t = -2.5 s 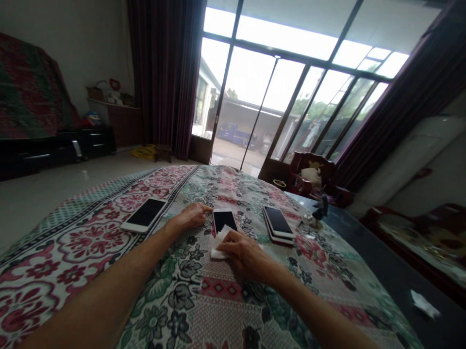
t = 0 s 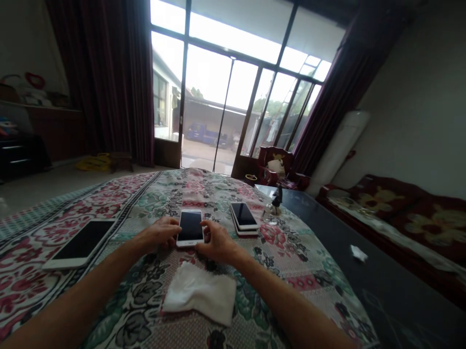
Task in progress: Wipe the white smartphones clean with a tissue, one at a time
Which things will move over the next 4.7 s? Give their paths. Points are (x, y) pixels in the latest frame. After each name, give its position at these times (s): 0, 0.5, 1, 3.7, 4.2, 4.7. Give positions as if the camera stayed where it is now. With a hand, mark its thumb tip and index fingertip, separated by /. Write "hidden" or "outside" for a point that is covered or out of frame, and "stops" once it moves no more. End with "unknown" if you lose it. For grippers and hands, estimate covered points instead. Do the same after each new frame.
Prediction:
white smartphone: (191, 227) (201, 221) (239, 202) (243, 213) stops
white smartphone: (84, 241) (84, 241) (84, 241) (94, 234) (117, 230) (184, 228)
right hand: (196, 248)/(199, 225) (203, 237)/(204, 218) (244, 214)/(240, 201) (122, 241)/(117, 226) (113, 230)/(116, 228) (187, 229)/(188, 225)

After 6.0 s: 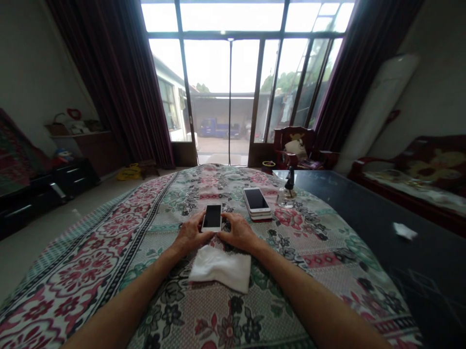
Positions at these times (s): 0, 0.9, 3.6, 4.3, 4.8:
white tissue: (221, 268) (221, 268) (212, 222) (208, 204) (209, 215)
left hand: (211, 231)/(211, 211) (211, 229)/(210, 225) (209, 233)/(210, 226) (207, 231)/(210, 222) (204, 231)/(209, 222)
right hand: (219, 233)/(220, 215) (220, 228)/(220, 215) (215, 229)/(212, 232) (212, 209)/(210, 211) (214, 223)/(206, 223)

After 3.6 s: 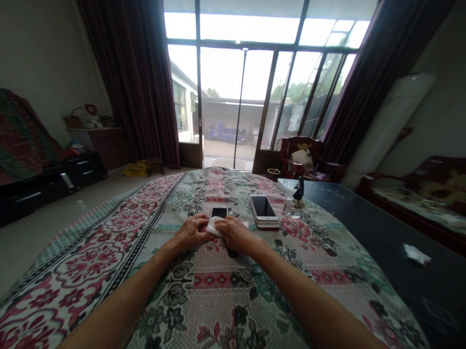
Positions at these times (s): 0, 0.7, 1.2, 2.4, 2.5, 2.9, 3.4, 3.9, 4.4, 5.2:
white tissue: (216, 226) (213, 208) (214, 218) (213, 228) (213, 226) (218, 222) stops
right hand: (221, 233)/(217, 236) (218, 212)/(215, 214) (219, 227)/(212, 227) (216, 234)/(211, 236) (217, 231)/(212, 233) (219, 230)/(214, 229) (225, 228)/(220, 230) (223, 228)/(220, 231) (223, 227)/(217, 227) (221, 230)/(218, 231)

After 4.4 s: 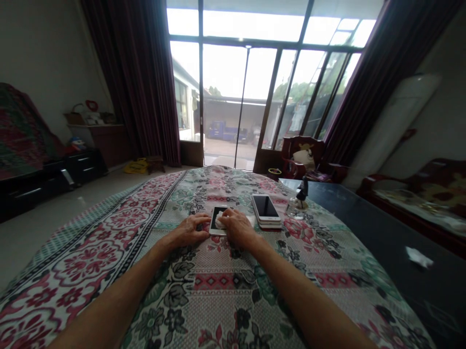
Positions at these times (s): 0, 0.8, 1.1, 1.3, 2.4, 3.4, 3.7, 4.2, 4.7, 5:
white tissue: (221, 220) (220, 223) (222, 215) (224, 208) (219, 212) (220, 225) (220, 224) (224, 218) (222, 218) (223, 213)
right hand: (225, 226)/(219, 226) (223, 230)/(219, 231) (225, 218)/(220, 220) (225, 212)/(221, 214) (218, 222)/(211, 222) (224, 228)/(213, 228) (224, 227)/(214, 225) (228, 222)/(218, 218) (226, 221)/(216, 221) (227, 214)/(219, 216)

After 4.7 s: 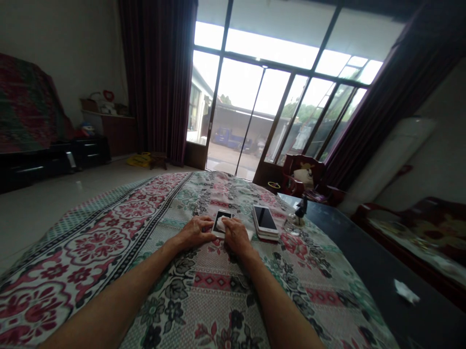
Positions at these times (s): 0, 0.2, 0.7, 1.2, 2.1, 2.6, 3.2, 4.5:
white tissue: (224, 223) (225, 218) (224, 211) (219, 216) (220, 234) (226, 228) (227, 226) (225, 230)
right hand: (227, 225)/(218, 224) (229, 219)/(221, 220) (227, 214)/(220, 216) (224, 221)/(216, 222) (225, 238)/(212, 238) (229, 235)/(220, 229) stops

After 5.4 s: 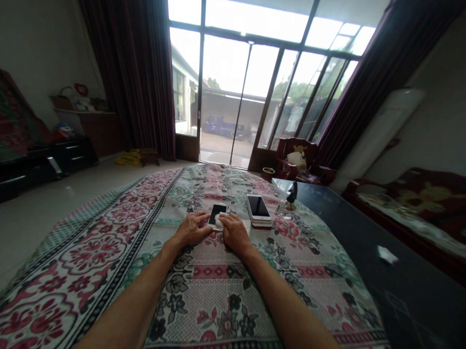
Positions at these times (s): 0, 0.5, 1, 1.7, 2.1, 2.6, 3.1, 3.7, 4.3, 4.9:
white tissue: (221, 220) (222, 213) (223, 205) (223, 222) (222, 214) (216, 205) (214, 209) (216, 223) (216, 223) (220, 216)
right hand: (226, 226)/(216, 219) (225, 214)/(219, 216) (226, 211)/(222, 211) (224, 226)/(217, 224) (224, 217)/(218, 218) (218, 206)/(214, 209) (216, 214)/(210, 214) (221, 228)/(211, 227) (220, 227)/(212, 226) (222, 221)/(215, 221)

